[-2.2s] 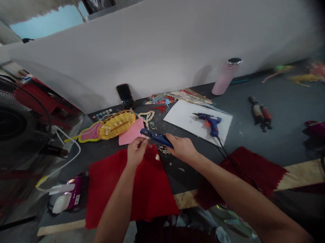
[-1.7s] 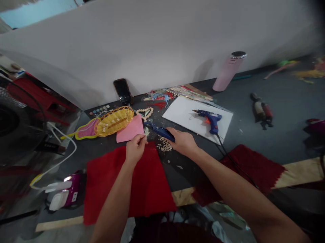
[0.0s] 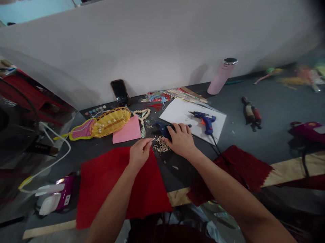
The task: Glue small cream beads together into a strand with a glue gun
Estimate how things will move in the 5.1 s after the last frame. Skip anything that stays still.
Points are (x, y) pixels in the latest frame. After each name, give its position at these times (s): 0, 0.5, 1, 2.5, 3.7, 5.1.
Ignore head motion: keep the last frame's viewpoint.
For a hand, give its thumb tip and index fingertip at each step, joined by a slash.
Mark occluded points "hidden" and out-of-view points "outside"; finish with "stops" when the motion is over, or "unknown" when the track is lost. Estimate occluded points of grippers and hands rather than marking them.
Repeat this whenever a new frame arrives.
small cream bead: hidden hidden hidden (157, 139) (156, 145) (157, 143)
left hand: (150, 143)/(153, 140) (152, 145)/(156, 142) (150, 143)/(153, 141) (153, 145)/(156, 137) (156, 146)/(157, 148) (155, 147)/(157, 144)
right hand: (164, 137)/(168, 126) (159, 141)/(157, 141) (171, 129)/(169, 130) (161, 140)/(159, 139) (158, 147)/(156, 144) (160, 143)/(160, 146)

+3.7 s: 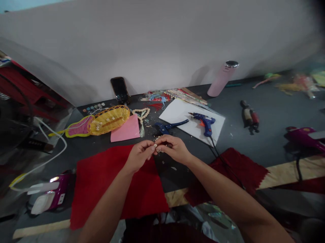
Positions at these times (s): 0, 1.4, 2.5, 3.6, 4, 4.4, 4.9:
dark blue cutting pliers: (167, 128) (167, 128) (167, 128) (166, 129) (166, 123) (178, 115) (161, 133)
thin wooden stick: (152, 146) (152, 145) (152, 143) (142, 139) (141, 138) stops
left hand: (155, 146)/(156, 148) (154, 147)/(156, 144) (153, 145)/(153, 146) (144, 140)/(145, 140) (143, 139)/(143, 139) (142, 139)/(143, 139) (140, 138)/(140, 141)
right hand: (158, 147)/(155, 144) (159, 143)/(159, 146) (157, 142)/(157, 145) (168, 139)/(173, 138) (169, 132)/(172, 129) (175, 129)/(174, 121) (166, 143)/(163, 138)

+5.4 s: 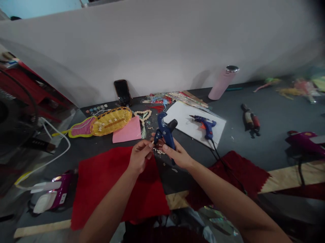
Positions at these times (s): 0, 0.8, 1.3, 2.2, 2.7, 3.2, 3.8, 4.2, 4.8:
dark blue cutting pliers: (167, 134) (156, 139) (154, 141) stops
thin wooden stick: (150, 143) (138, 138) (139, 141) (138, 142) (139, 143) (139, 143) (140, 142) (138, 145) (140, 142)
left hand: (152, 144)/(151, 148) (140, 137)/(140, 139) (144, 140)/(143, 142) stops
right hand: (163, 146)/(158, 137) (160, 148)/(158, 131) stops

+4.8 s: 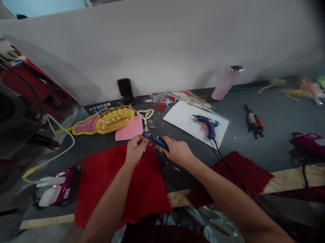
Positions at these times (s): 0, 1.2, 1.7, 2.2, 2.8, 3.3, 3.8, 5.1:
dark blue cutting pliers: (156, 140) (160, 138) (160, 139) (160, 138) (160, 139) (160, 139) (160, 140) (180, 122)
right hand: (161, 147)/(163, 139) (162, 144)/(165, 138) (163, 146)/(163, 136) (163, 145)/(165, 138) (164, 146)/(163, 137) (162, 145)/(164, 139) (163, 147)/(162, 136) (181, 131)/(185, 120)

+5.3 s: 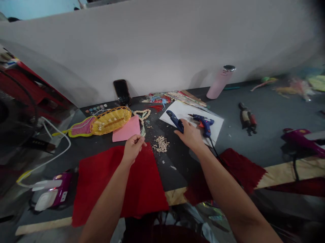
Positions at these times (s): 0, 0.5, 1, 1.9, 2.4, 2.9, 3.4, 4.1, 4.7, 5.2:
thin wooden stick: (140, 139) (140, 140) (139, 147) (144, 151) (143, 152) (144, 153) (144, 153) (144, 153) (145, 155) (145, 156)
left hand: (145, 138)/(144, 141) (143, 137)/(144, 139) (142, 136)/(143, 137) (148, 143)/(150, 137) (147, 144)/(151, 138) (148, 145)/(152, 139) (149, 145)/(152, 139) (149, 144)/(152, 141) (150, 147)/(153, 144) (151, 147)/(153, 146)
right hand: (177, 130)/(181, 120) (172, 129)/(169, 125) (166, 131)/(165, 132) (165, 140)/(163, 141) (164, 141)/(163, 142) (161, 144)/(158, 146) (160, 145)/(160, 146) (160, 140)/(157, 140) (156, 142)/(153, 142) (155, 144)/(153, 143)

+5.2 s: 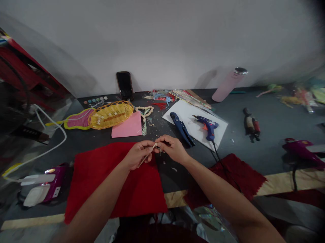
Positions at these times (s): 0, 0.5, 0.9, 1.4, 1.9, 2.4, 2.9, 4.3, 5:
dark blue cutting pliers: (182, 128) (182, 128) (182, 128) (182, 128) (182, 128) (182, 128) (182, 128) (181, 124) (179, 122)
thin wooden stick: (147, 156) (151, 149) (152, 149) (152, 149) (152, 148) (153, 147) (153, 147) (148, 144) (148, 144)
left hand: (154, 147)/(156, 146) (155, 148)/(155, 149) (155, 148)/(155, 151) (155, 149)/(156, 152) (154, 150)/(155, 151) (153, 149)/(154, 147) (153, 149)/(153, 149) (149, 144)/(148, 145) (149, 144)/(149, 146)
right hand: (158, 144)/(155, 143) (157, 146)/(155, 146) (157, 147)/(154, 146) (158, 146)/(154, 148) (157, 148)/(157, 149) (157, 145)/(158, 149) (157, 146)/(157, 149) (184, 132)/(187, 131) (179, 128)/(183, 129)

